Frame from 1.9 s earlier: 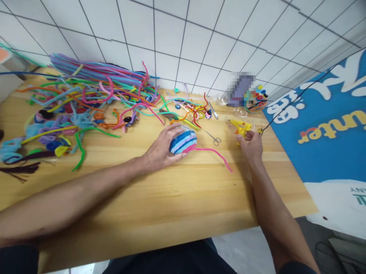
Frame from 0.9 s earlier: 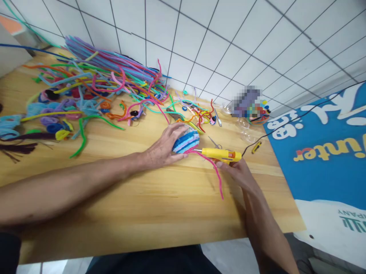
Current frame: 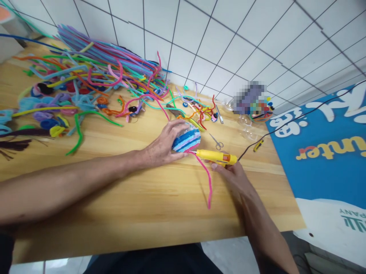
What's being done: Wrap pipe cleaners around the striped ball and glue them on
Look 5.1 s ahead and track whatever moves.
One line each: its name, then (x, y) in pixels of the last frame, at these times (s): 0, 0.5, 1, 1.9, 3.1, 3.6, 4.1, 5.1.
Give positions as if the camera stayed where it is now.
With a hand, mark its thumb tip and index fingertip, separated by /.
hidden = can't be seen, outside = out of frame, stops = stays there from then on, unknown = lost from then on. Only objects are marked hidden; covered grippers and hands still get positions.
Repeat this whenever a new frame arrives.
yellow hot glue gun: (216, 157) (216, 158) (219, 157) (219, 158) (221, 155) (222, 155) stops
pink pipe cleaner: (207, 170) (206, 171) (214, 164) (220, 170) (218, 164) (218, 162) (219, 162) (222, 163)
right hand: (210, 163)/(207, 160) (209, 163)/(209, 163) (211, 162)/(211, 160) (212, 162)/(211, 163) (213, 162)/(212, 161) (213, 161)/(214, 159) (213, 160)/(214, 159) (212, 162)/(211, 158)

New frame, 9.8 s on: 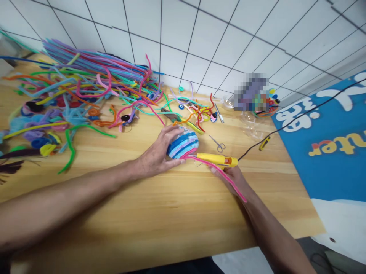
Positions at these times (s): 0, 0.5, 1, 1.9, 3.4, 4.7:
pink pipe cleaner: (221, 170) (220, 172) (215, 180) (213, 179) (222, 168) (221, 171)
right hand: (208, 168)/(205, 165) (207, 171)/(209, 169) (210, 170)/(207, 169) (207, 170)/(209, 170) (211, 167)/(213, 165) (208, 170)/(211, 168)

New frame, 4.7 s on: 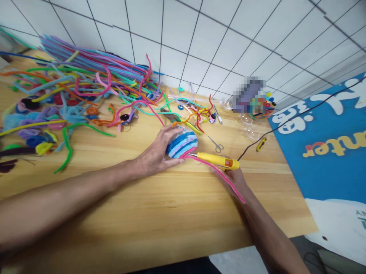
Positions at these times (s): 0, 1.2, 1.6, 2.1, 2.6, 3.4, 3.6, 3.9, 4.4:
pink pipe cleaner: (220, 171) (218, 178) (223, 171) (221, 177) (220, 171) (221, 171) (222, 171) (225, 179) (223, 175)

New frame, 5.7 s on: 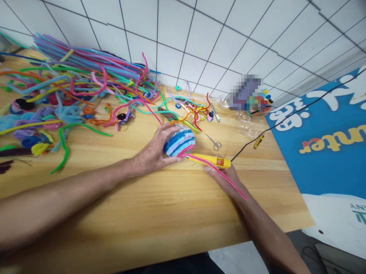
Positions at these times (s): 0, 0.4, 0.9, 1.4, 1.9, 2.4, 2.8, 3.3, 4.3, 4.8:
yellow hot glue gun: (210, 161) (213, 160) (211, 160) (214, 158) (219, 153) (218, 154) (218, 153) (225, 148) (239, 138) (239, 138)
right hand: (202, 167)/(207, 167) (201, 166)/(207, 166) (202, 167)/(209, 167) (203, 164)/(208, 164) (207, 162)/(207, 155) (206, 162)/(207, 160) (208, 161)/(208, 159) unknown

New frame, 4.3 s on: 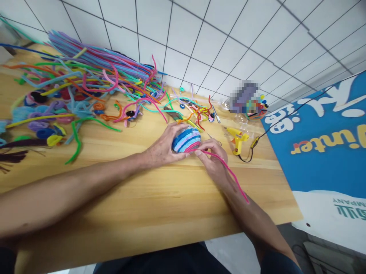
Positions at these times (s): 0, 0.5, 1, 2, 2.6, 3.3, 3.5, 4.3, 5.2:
pink pipe cleaner: (226, 166) (225, 166) (227, 168) (224, 161) (224, 159) stops
left hand: (188, 155)/(190, 127) (188, 156)/(190, 127) (186, 153)/(190, 127) (186, 154)/(186, 125) (186, 153)/(185, 126) (188, 153)/(184, 127) (189, 154)/(183, 127) (187, 151)/(180, 127) (189, 150)/(185, 125)

